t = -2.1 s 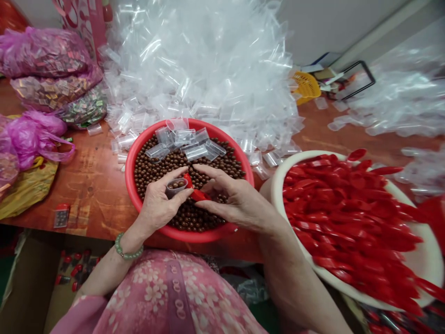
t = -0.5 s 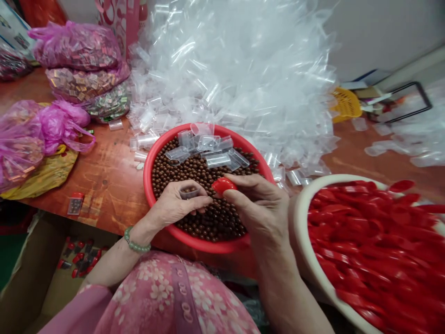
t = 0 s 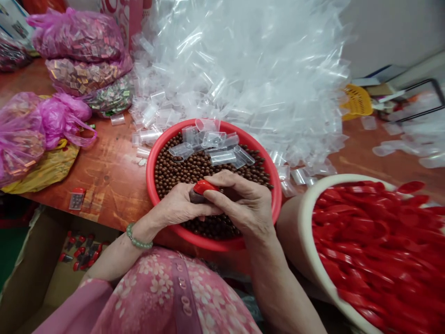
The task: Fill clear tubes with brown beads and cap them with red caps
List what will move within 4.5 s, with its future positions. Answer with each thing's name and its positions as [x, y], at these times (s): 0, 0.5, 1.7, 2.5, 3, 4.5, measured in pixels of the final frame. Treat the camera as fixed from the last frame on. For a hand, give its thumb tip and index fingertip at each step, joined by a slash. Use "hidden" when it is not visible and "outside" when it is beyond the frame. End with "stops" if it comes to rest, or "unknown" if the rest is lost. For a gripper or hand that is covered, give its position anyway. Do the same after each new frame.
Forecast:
red cap: [204, 186] [201, 189] [196, 189] [101, 218] hidden hidden
clear plastic tube: [222, 158] [222, 158] [222, 158] [222, 158] [216, 158] [202, 181]
right hand: [206, 190]/[205, 183] [193, 218]/[196, 186] [195, 206]/[195, 176] [207, 173]/[203, 161] [216, 166]/[212, 157] [209, 190]/[199, 184]

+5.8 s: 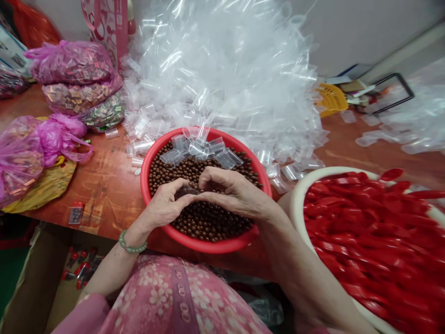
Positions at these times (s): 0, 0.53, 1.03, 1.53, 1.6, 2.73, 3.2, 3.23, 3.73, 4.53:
clear plastic tube: [188, 191] [198, 193] [219, 202] [217, 200] [213, 198] [207, 195] [208, 200] [207, 199] [198, 195] [186, 191]
left hand: [196, 196]/[195, 195] [204, 202]/[204, 193] [225, 212]/[227, 198] [223, 211]/[222, 198] [225, 210]/[221, 198] [222, 212]/[222, 196] [222, 211]/[221, 193] [221, 211]/[221, 193] [220, 209]/[218, 195] [213, 205]/[200, 189]
right hand: [196, 193]/[205, 193] [214, 208]/[209, 170] [217, 224]/[211, 177] [211, 213]/[206, 187] [211, 210]/[208, 189] unknown

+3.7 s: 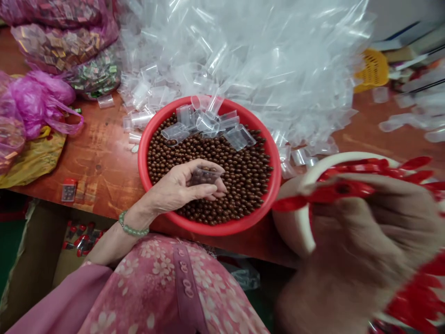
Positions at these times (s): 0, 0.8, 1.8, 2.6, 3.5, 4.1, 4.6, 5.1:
clear plastic tube: [204, 176] [189, 172] [192, 177] [195, 179] [201, 181] [200, 178] [196, 171] [193, 175]
red cap: hidden [229, 181] [234, 162] [204, 165] [219, 173] [229, 165] [204, 159] [201, 164]
left hand: [229, 193]/[226, 177] [219, 188]/[203, 169] [192, 164]/[215, 170] [207, 193]/[214, 181] [210, 200]/[216, 188] [207, 193]/[216, 181] [204, 178]/[208, 177] [207, 175]/[203, 182]

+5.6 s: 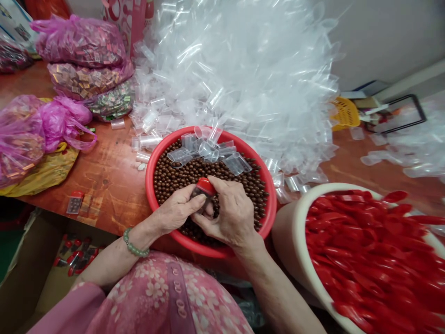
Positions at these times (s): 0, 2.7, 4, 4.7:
clear plastic tube: hidden [192, 181] [214, 187] [210, 190]
clear plastic tube: [143, 157] [141, 166] [185, 172] [198, 183]
left hand: [214, 198]/[209, 206] [138, 171]/[140, 169] [190, 180]/[193, 164] [214, 199]/[214, 189]
right hand: [196, 204]/[205, 178] [185, 191]/[181, 181] [208, 200]/[201, 182] [212, 203]/[211, 187]

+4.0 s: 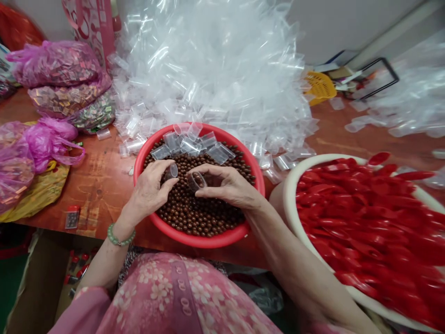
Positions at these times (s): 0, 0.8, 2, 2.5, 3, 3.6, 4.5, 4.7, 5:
clear plastic tube: [197, 181] [193, 185] [186, 190] [189, 193] [194, 195] [186, 189] [201, 219] [191, 210] [174, 198]
red cap: hidden hidden hidden hidden hidden [218, 179] [213, 208] [212, 214] [199, 207]
clear plastic tube: [170, 172] [185, 180] stops
left hand: [174, 178]/[176, 163] [197, 192]/[198, 183] [199, 199]/[198, 187] [201, 212]/[201, 189] [199, 217]/[208, 190] [198, 200]/[200, 188] [223, 229]/[207, 216] [220, 220]/[199, 209] [196, 205]/[181, 197]

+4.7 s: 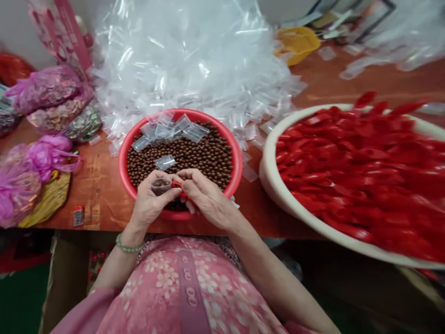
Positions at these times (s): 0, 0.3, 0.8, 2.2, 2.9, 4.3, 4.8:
clear plastic tube: [161, 186] [148, 180] [152, 175] [162, 181] [158, 181] [154, 177] [154, 180]
red cap: [178, 186] [169, 183] [164, 175] [165, 172] [161, 172] [155, 167] [156, 171]
left hand: [184, 190]/[170, 185] [165, 182]/[156, 179] [166, 173]/[168, 173] [169, 183]/[175, 190] [161, 180]/[169, 189] [157, 174]/[166, 186] [158, 178]/[167, 190]
right hand: [180, 182]/[175, 179] [180, 192]/[170, 185] [172, 181]/[160, 169] [165, 181]/[164, 168] [156, 190]/[156, 167] [155, 188]/[153, 161] [154, 189]/[150, 165]

